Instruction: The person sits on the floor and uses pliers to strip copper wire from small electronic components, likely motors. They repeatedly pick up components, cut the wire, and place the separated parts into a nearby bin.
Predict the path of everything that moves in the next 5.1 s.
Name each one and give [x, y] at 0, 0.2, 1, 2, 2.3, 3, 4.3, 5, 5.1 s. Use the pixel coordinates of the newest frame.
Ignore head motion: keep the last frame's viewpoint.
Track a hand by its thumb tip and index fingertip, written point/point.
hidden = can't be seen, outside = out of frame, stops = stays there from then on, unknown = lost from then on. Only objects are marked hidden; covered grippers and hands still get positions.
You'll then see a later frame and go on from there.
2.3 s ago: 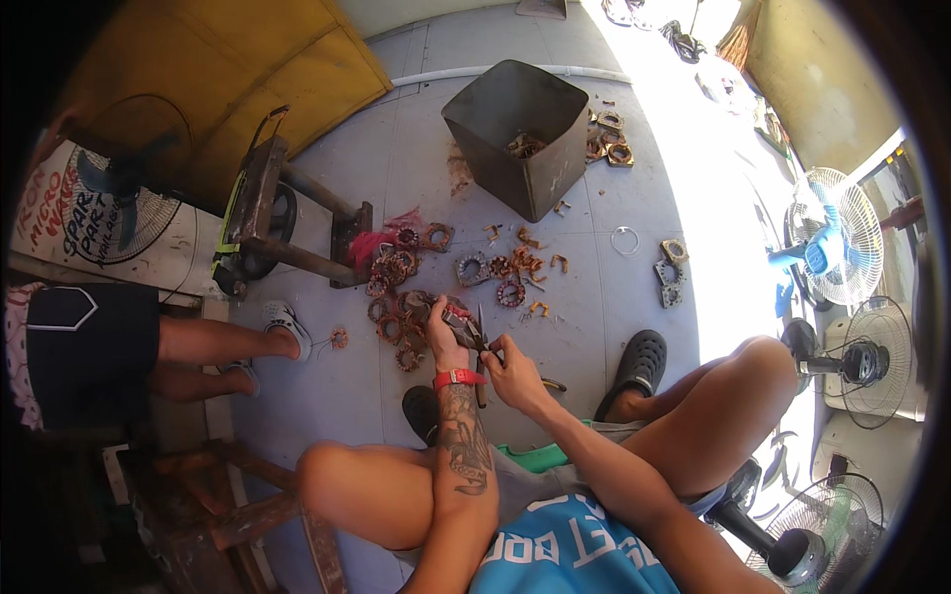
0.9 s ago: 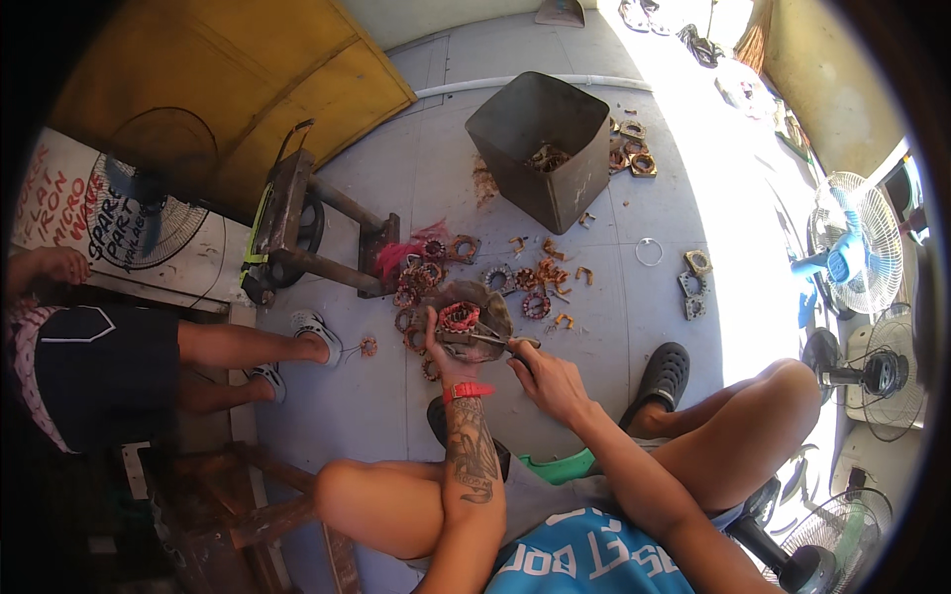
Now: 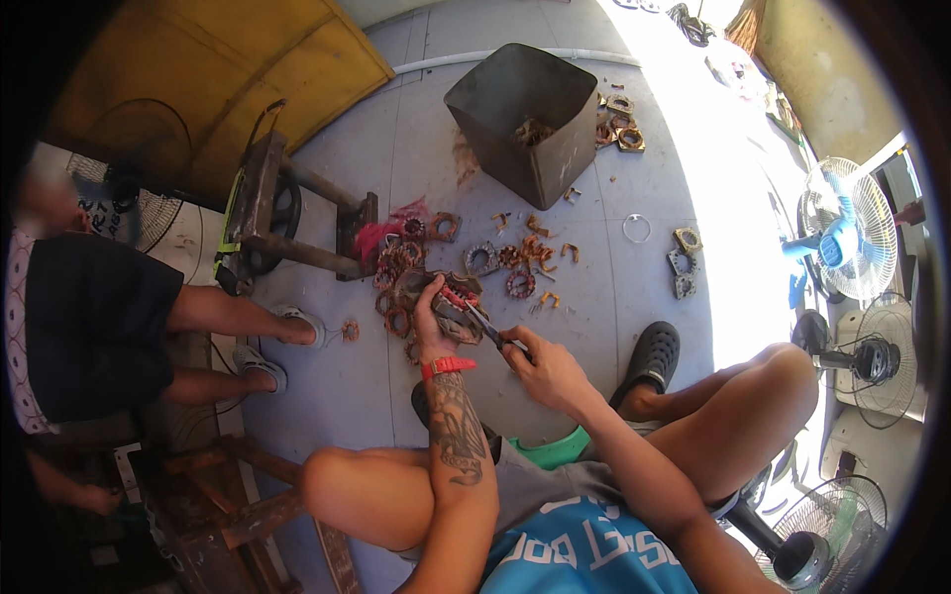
dark-handled long-nose pliers: [492, 334] [500, 340] [499, 344] [495, 343] [502, 345] [508, 340] [495, 355] [502, 339] [503, 339]
dirty brown rag: [453, 318] [471, 320] [458, 318] [455, 317] [454, 309] [470, 328] stops
small square motor stator: [456, 306] [479, 321] [470, 324] [462, 314] [473, 319] [474, 319] [476, 330] [473, 317] [475, 316]
left hand: [435, 278]/[449, 280] [468, 288]/[475, 293] [469, 300]/[471, 301] [439, 296]/[454, 293] [462, 293]/[471, 297] [448, 303]/[458, 299] [475, 312]/[468, 310] [447, 305]/[467, 295] [450, 305]/[471, 297]
right hand: [510, 349]/[511, 341] [510, 351]/[511, 345] [505, 351]/[508, 346] [511, 358]/[509, 349] [519, 359]/[518, 352] [518, 352]/[518, 343] [503, 369]/[508, 363] [519, 360]/[517, 341] [523, 359]/[521, 341]

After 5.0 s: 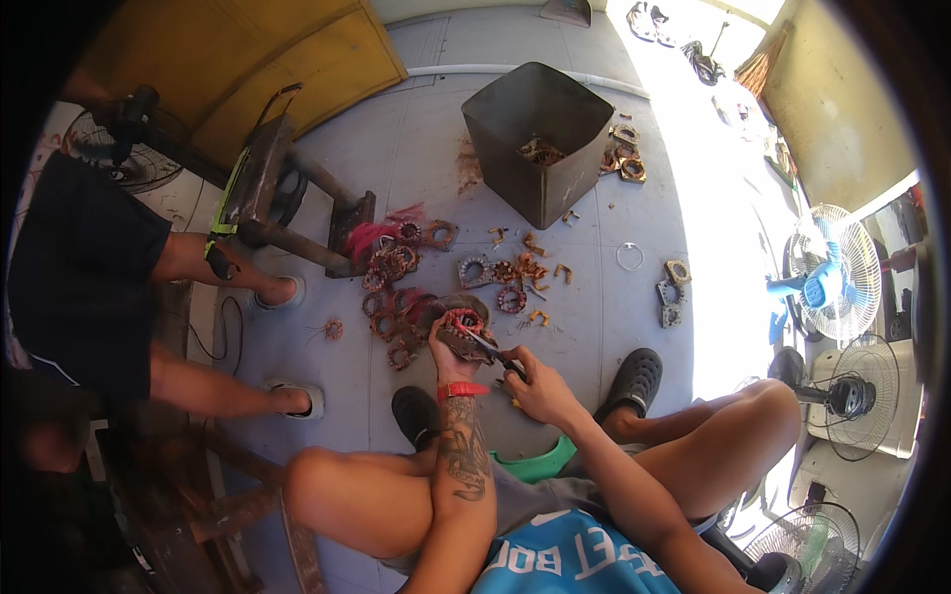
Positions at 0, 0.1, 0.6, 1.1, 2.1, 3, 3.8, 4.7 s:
dark-handled long-nose pliers: [493, 352] [495, 352] [514, 360] [509, 352] [511, 308] [501, 322] [491, 346] [489, 371]
small square motor stator: [464, 328] [464, 327] [464, 327] [467, 319] [501, 336] [439, 322] [447, 307] [465, 330]
left hand: [439, 313]/[460, 306] [441, 314]/[462, 307] [445, 312]/[460, 308] [447, 301]/[460, 300] [474, 325]/[482, 324] [414, 314]/[429, 298] [429, 288]/[441, 284] [447, 316]/[461, 312]
right hand: [509, 375]/[508, 355] [514, 374]/[512, 356] [530, 375]/[527, 363] [523, 364]/[521, 353] [508, 320]/[516, 312] [509, 345]/[519, 327] [489, 369]/[503, 361] [485, 390]/[493, 393]

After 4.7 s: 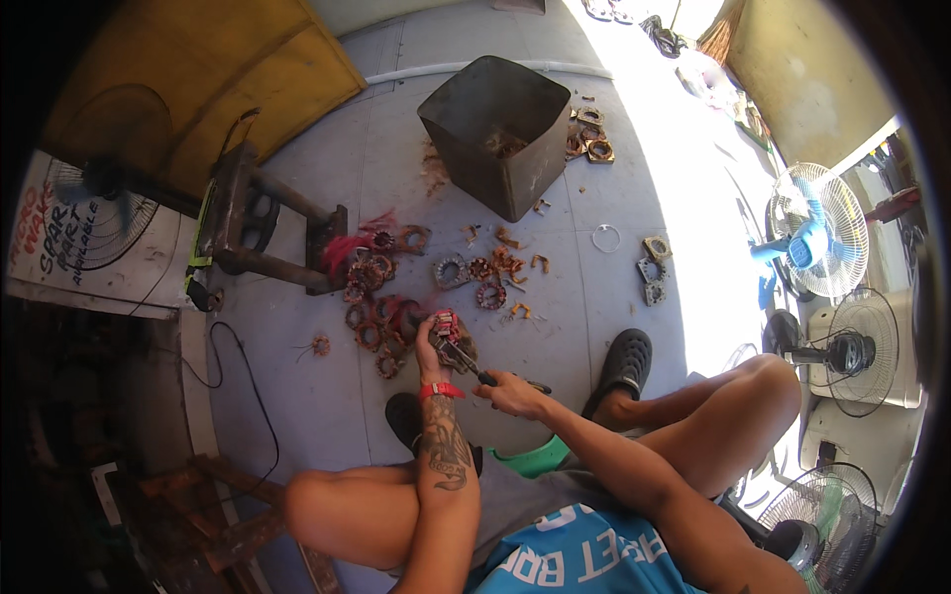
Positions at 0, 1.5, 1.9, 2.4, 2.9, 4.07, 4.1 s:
dark-handled long-nose pliers: [475, 370] [471, 310] [496, 323] [657, 257] [450, 294] [410, 303] [407, 308]
dirty brown rag: [453, 346] [450, 353] [479, 329] [477, 350] [443, 358] [474, 356] [473, 356]
small square motor stator: [444, 333] [451, 347] [498, 338] [647, 253] [638, 268] stops
red wire coil ring: hidden [430, 266] [409, 270] stops
red mesh scrap: [401, 315] [401, 315] [401, 315] [401, 315] [401, 315] [470, 275] [460, 278]
left hand: [428, 320]/[442, 314] [408, 343]/[431, 326] [467, 317]/[488, 319] [443, 344]/[458, 342] [417, 361]/[431, 356] [446, 352]/[462, 341] [448, 351]/[465, 339]
right hand: [474, 389]/[483, 391] [464, 330]/[474, 323] [489, 339]/[497, 342] [640, 262]/[653, 265] [478, 311]/[472, 297] [436, 303]/[429, 288] [428, 308]/[421, 293]

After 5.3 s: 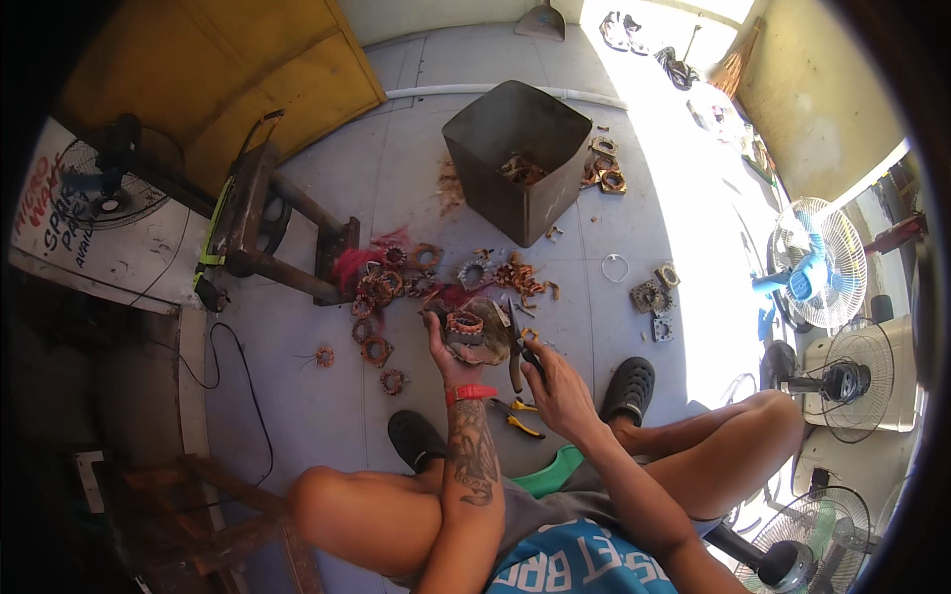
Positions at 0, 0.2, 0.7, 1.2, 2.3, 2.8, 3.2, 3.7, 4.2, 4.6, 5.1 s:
dark-handled long-nose pliers: [517, 342] [494, 372] [488, 375] [491, 369] [498, 361] [501, 359] [488, 363] [466, 381] [489, 362] [483, 366] [483, 370]
dirty brown rag: [477, 339] [458, 341] [459, 342] [448, 349] [457, 330] [433, 316] [440, 318] [419, 346] [435, 339] [405, 352] [427, 335]
copper-wound motor stator: [465, 325] [461, 331] [465, 348] [444, 344] [469, 339] [452, 326] [453, 327] [437, 351] [470, 347] [450, 340] [462, 341]
left hand: [435, 315]/[458, 303] [436, 314]/[455, 313] [457, 322]/[462, 323] [409, 344]/[429, 326] [472, 322]/[454, 317] [430, 310]/[440, 302] [461, 324]/[451, 310] [413, 334]/[428, 327] [454, 328]/[461, 327] [428, 334]/[433, 328] [444, 326]/[448, 323]
right hand: [525, 370]/[530, 343] [510, 387]/[511, 372] [503, 384]/[497, 386] [496, 383]/[498, 365] [504, 370]/[508, 367] [512, 364]/[517, 356] [506, 365]/[501, 374] [481, 385]/[479, 389] [496, 368]/[498, 371] stops

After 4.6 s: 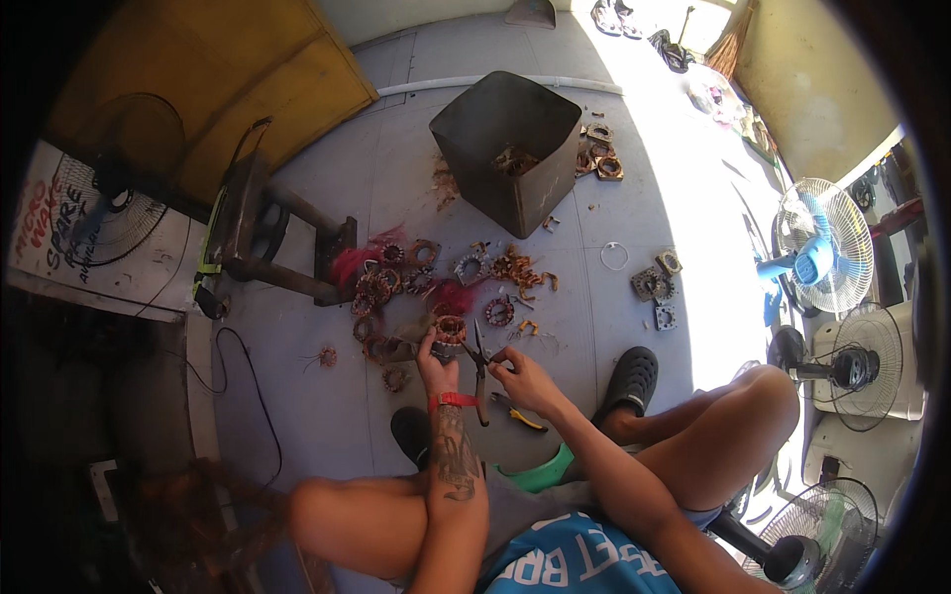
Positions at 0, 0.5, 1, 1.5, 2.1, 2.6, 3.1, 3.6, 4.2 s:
dark-handled long-nose pliers: [481, 361] [481, 364] [497, 327] [516, 331] [577, 315] [563, 317] [509, 287] [619, 267] [483, 256]
dirty brown rag: [404, 349] [426, 331] [415, 366] [467, 318] [451, 346] [454, 354] [454, 360] [455, 352] [453, 348]
copper-wound motor stator: [449, 336] [460, 336] [460, 362] [501, 334] [522, 294] [522, 294] [500, 296] [597, 277] hidden
left hand: [427, 330]/[432, 323] [442, 322]/[446, 318] [435, 345]/[443, 345] [486, 315]/[497, 313] [453, 330]/[468, 332] [447, 339]/[465, 338] [447, 360]/[452, 357] [451, 354]/[456, 350] [449, 354]/[451, 350]
right hand: [491, 364]/[497, 362] [493, 367]/[496, 369] [503, 341]/[505, 352] [510, 347]/[510, 355] [578, 331]/[585, 321] [563, 335]/[569, 322] [513, 308]/[521, 293] [608, 280]/[615, 284] [496, 270]/[502, 261]

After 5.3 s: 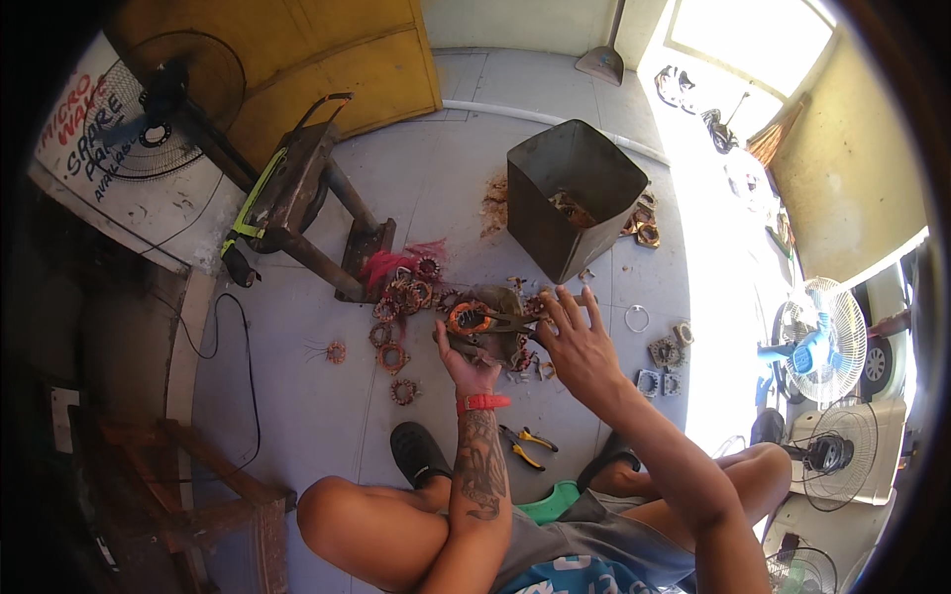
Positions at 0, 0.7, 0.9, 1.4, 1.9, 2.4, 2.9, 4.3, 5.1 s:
dark-handled long-nose pliers: [505, 322] [510, 404] [512, 406] [515, 383] [495, 398] [494, 373] [522, 391] [451, 287] [471, 267]
dirty brown rag: [487, 324] [476, 355] [477, 354] [509, 356] [461, 341] [454, 357] [496, 374] [517, 384] [506, 378]
rusty stator with orange windings: [468, 321] [459, 352] [473, 359] [469, 351] [469, 351] [460, 361] [505, 391] hidden hidden
left hand: [439, 323]/[465, 307] [456, 333]/[465, 327] [482, 343]/[476, 335] [460, 341]/[493, 331] [471, 350]/[468, 333] [467, 346]/[464, 346] [492, 354]/[509, 360] [489, 377]/[501, 365] [478, 366]/[494, 353]
right hand: [554, 342]/[548, 323] [524, 424]/[525, 415] [526, 413]/[524, 412] [524, 395]/[526, 387] [508, 404]/[510, 402] [501, 368]/[507, 368] [523, 382]/[527, 401] [477, 297]/[472, 282] [497, 257]/[494, 248]

